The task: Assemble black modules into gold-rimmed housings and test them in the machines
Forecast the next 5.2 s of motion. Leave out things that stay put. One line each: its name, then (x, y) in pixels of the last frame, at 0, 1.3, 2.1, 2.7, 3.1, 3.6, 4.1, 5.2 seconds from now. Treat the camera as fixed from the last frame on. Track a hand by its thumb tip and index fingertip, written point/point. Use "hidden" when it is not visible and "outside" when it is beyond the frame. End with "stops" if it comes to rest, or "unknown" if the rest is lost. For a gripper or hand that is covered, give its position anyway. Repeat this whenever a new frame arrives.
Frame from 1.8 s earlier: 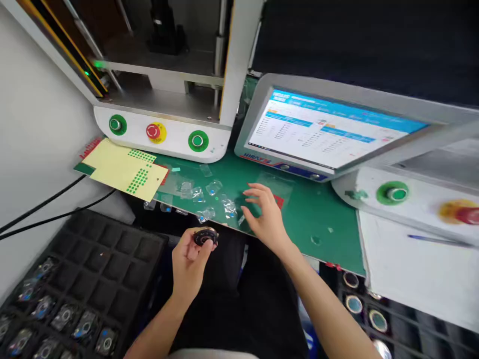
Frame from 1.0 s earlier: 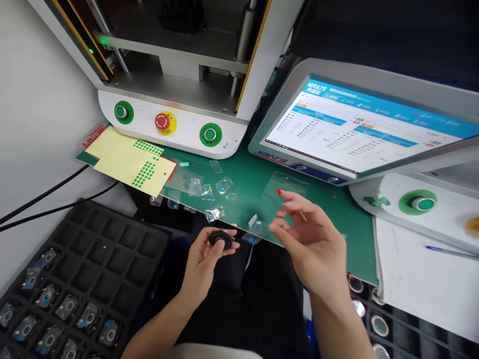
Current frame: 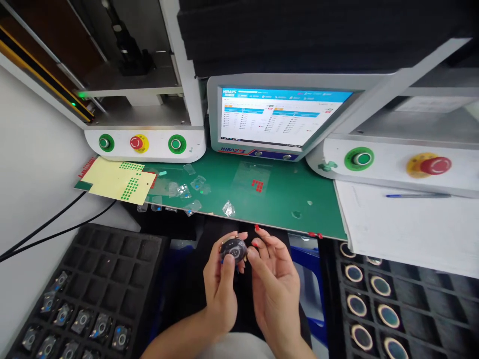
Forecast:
gold-rimmed black watch housing: (233, 250) outside hidden hidden hidden hidden hidden hidden
small red plug: hidden hidden hidden (231, 261) (235, 262) (239, 267) hidden hidden
left hand: (230, 251)/(237, 235) (322, 261)/(308, 257) (246, 280)/(247, 264) (231, 262)/(233, 267) (234, 262)/(236, 266) (236, 264)/(240, 269) (136, 271)/(141, 272) (55, 291)/(46, 293)
right hand: (252, 249)/(264, 241) outside (256, 278)/(263, 273) (239, 260)/(250, 246) (244, 265)/(254, 246) (244, 265)/(253, 250) (232, 264)/(239, 253) (185, 273)/(189, 269)

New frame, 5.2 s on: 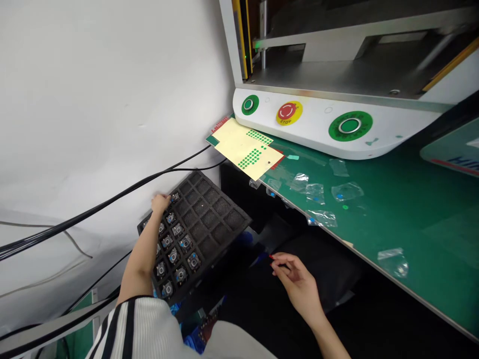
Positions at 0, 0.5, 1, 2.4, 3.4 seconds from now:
clear film with blue tab: (172, 197) (173, 196) (172, 198) (366, 243) (357, 246)
left hand: (171, 195)/(167, 193) (173, 194)/(169, 194) (170, 184)/(168, 185) (362, 241)/(362, 237) (173, 201)/(168, 200)
right hand: (274, 263)/(276, 260) (275, 263)/(275, 260) (277, 262)/(274, 259) (284, 270)/(277, 258) (273, 262)/(274, 263)

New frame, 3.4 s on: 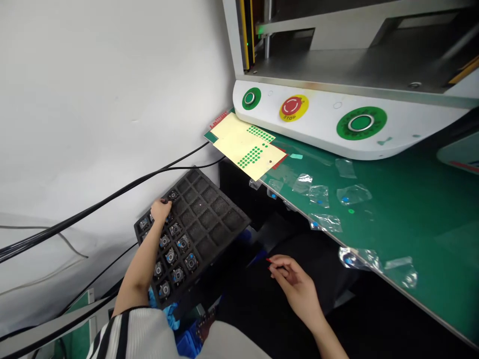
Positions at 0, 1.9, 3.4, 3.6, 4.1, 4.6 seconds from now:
gold-rimmed black watch housing: (165, 201) hidden outside outside outside outside
left hand: (169, 199)/(165, 198) (340, 282)/(343, 278) outside outside outside unknown
right hand: (272, 267)/(273, 267) (282, 273)/(278, 262) outside outside outside unknown

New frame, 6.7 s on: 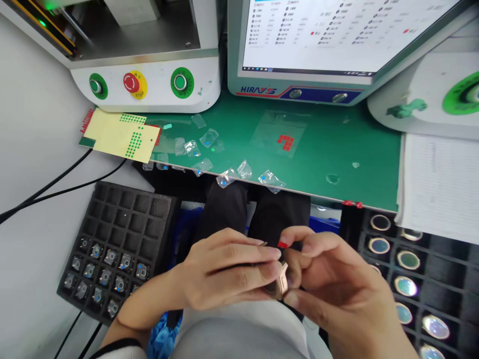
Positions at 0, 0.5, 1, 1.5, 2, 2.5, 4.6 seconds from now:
gold-rimmed black watch housing: (278, 279) (265, 261) (250, 263) (263, 269) (281, 276) (299, 298) (287, 251)
small red plug: (276, 269) (265, 248) (268, 258) (272, 268) hidden hidden (298, 244)
left hand: (280, 298)/(280, 274) (255, 276)/(277, 246) (255, 248)/(260, 263) (274, 277)/(286, 277) (285, 290)/(305, 278) (301, 312)/(319, 302) (292, 233)/(293, 246)
right hand: (280, 293)/(299, 255) (284, 256)/(290, 220) (295, 259)/(302, 245) (286, 267)/(292, 245) (290, 267)/(305, 257) (295, 276)/(311, 267) (321, 276)/(416, 285)

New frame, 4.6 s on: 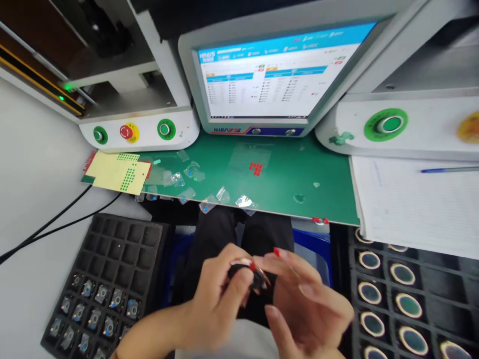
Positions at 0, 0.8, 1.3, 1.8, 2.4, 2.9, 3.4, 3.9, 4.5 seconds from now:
gold-rimmed black watch housing: (249, 273) (210, 174) stops
gold-rimmed black watch housing: hidden hidden (66, 296) (64, 276) (204, 273) (222, 305) (223, 276) (227, 276) (228, 275)
left hand: (245, 256)/(253, 268) (185, 180)/(175, 168) (76, 289)/(69, 290) (75, 272)/(50, 272) (215, 282)/(198, 253) outside/(227, 276) (233, 297)/(223, 252) (233, 288)/(231, 259) (232, 286)/(234, 261)

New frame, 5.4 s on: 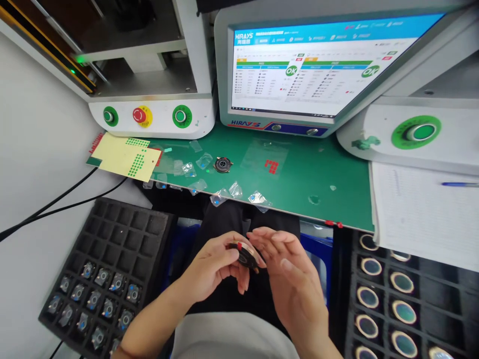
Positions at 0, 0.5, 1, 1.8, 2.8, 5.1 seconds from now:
gold-rimmed black watch housing: (245, 256) (242, 259) (254, 272) (268, 276) (248, 288) hidden
small red plug: (239, 245) (239, 249) hidden hidden (245, 264) hidden
left hand: (243, 249)/(254, 256) (245, 252)/(252, 266) (261, 276)/(276, 277) (274, 282)/(283, 281) (249, 263)/(260, 283) (226, 165)/(228, 155)
right hand: (282, 256)/(273, 241) (265, 258)/(262, 247) (261, 265)/(255, 257) (282, 276)/(269, 261) (241, 305)/(277, 269) unknown

